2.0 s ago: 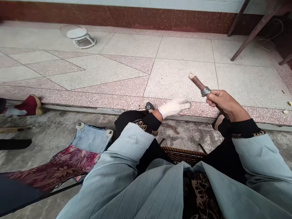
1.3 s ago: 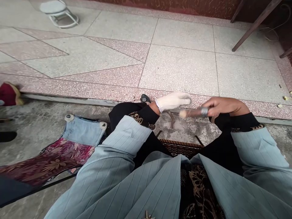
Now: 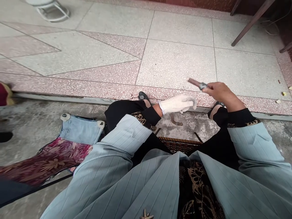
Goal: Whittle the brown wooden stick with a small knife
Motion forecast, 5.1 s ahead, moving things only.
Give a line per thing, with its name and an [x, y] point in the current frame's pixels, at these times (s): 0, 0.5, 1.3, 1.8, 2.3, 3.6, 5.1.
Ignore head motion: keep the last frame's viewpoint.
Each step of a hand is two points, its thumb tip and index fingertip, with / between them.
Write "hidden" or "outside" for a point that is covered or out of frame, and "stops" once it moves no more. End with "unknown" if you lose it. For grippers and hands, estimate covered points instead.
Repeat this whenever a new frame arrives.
brown wooden stick wrapped with wire: [204, 88] [210, 94] [201, 112] [208, 79] hidden [209, 80] [208, 73]
left hand: [195, 104]/[196, 110] [195, 101]/[194, 106] [190, 105]/[190, 108] [194, 101]/[194, 106] [190, 105]/[190, 107] [192, 102]/[193, 106] [194, 94]/[196, 94]
right hand: [201, 90]/[205, 93] [206, 98]/[205, 101] [202, 115]/[204, 116] [204, 81]/[203, 85] unknown

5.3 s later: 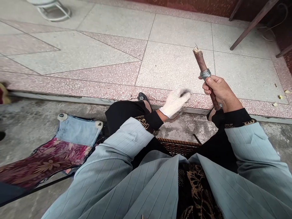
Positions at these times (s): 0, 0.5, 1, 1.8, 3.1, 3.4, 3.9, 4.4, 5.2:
brown wooden stick wrapped with wire: [207, 77] [202, 78] [198, 82] [199, 115] [209, 82] [204, 87] [201, 97] [204, 87] [200, 112]
left hand: [190, 95]/[193, 95] [190, 93]/[190, 94] [182, 93]/[184, 92] [191, 107]/[191, 107] [194, 106]/[196, 111] [194, 108]/[194, 113] [191, 102]/[190, 106] [193, 102]/[194, 107] [190, 102]/[191, 105]
right hand: [204, 76]/[200, 79] [199, 78]/[197, 82] [194, 83]/[196, 88] [200, 115]/[202, 113] [206, 81]/[207, 87] [200, 91]/[205, 94] [201, 104]/[201, 106] [201, 85]/[201, 91] [203, 113]/[200, 113]

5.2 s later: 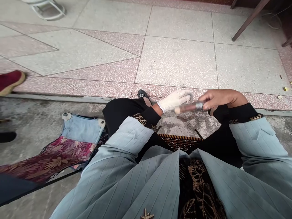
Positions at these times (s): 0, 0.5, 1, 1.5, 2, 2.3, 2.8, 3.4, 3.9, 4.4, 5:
brown wooden stick wrapped with wire: [201, 106] [208, 78] [198, 110] [208, 78] [205, 98] [208, 87] [209, 77] [197, 109] [197, 88] [204, 81] [212, 72]
left hand: [191, 97]/[191, 100] [195, 104]/[196, 110] [189, 96]/[189, 100] [196, 103]/[196, 108] [190, 99]/[190, 103] [192, 99]/[193, 103] [196, 107]/[196, 112] [186, 92]/[187, 96] [190, 101]/[190, 105] [191, 102]/[190, 106] [193, 103]/[193, 108]
right hand: [203, 107]/[201, 107] [203, 80]/[208, 85] [202, 111]/[200, 109] [203, 80]/[207, 84] [203, 103]/[206, 102] [204, 95]/[203, 97] [204, 79]/[209, 84] [198, 113]/[201, 114] [196, 89]/[199, 96] unknown

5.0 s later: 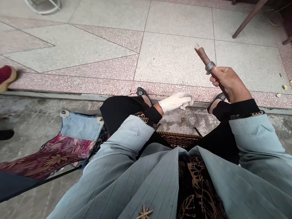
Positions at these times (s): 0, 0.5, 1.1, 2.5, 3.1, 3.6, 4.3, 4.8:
brown wooden stick wrapped with wire: [212, 69] [199, 105] [205, 81] [199, 107] [210, 70] [202, 93] [206, 73] [200, 108]
left hand: [192, 100]/[193, 105] [187, 93]/[188, 96] [188, 97]/[189, 103] [190, 98]/[190, 102] [194, 100]/[193, 106] [190, 102]/[189, 108] [191, 99]/[192, 104] [190, 101]/[189, 105]
right hand: [209, 67]/[207, 77] [200, 104]/[201, 104] [200, 83]/[205, 86] [201, 109]/[203, 108] [210, 64]/[206, 76] [198, 96]/[202, 96] [204, 69]/[203, 78] [199, 109]/[201, 105]

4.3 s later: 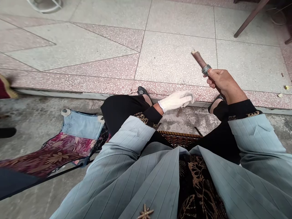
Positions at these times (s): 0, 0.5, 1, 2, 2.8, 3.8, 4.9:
brown wooden stick wrapped with wire: [208, 72] [201, 107] [215, 68] [201, 97] [203, 90] [204, 81] [200, 82]
left hand: [192, 98]/[193, 103] [191, 100]/[190, 104] [195, 100]/[194, 106] [187, 90]/[187, 95] [192, 97]/[191, 103] [195, 102]/[195, 108] [192, 97]/[193, 102]
right hand: [205, 68]/[204, 78] [200, 108]/[201, 104] [215, 59]/[212, 72] [199, 100]/[202, 100] [199, 94]/[205, 95] [200, 84]/[204, 87] [197, 83]/[197, 88]

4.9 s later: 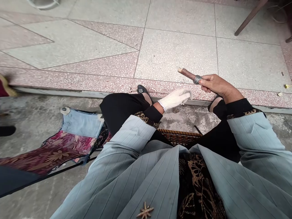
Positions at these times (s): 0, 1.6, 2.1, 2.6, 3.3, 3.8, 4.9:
brown wooden stick wrapped with wire: [199, 81] [208, 83] [208, 66] [201, 81] [204, 70] [204, 96] [203, 87]
left hand: [191, 96]/[192, 100] [196, 98]/[195, 104] [189, 82]/[190, 86] [189, 91]/[188, 94] [194, 92]/[194, 95] [190, 91]/[190, 93] [197, 98]/[195, 101]
right hand: [196, 82]/[197, 86] [200, 88]/[203, 87] [206, 67]/[206, 75] [194, 84]/[199, 85] [200, 69]/[200, 76] [197, 99]/[200, 99] [196, 89]/[200, 90]

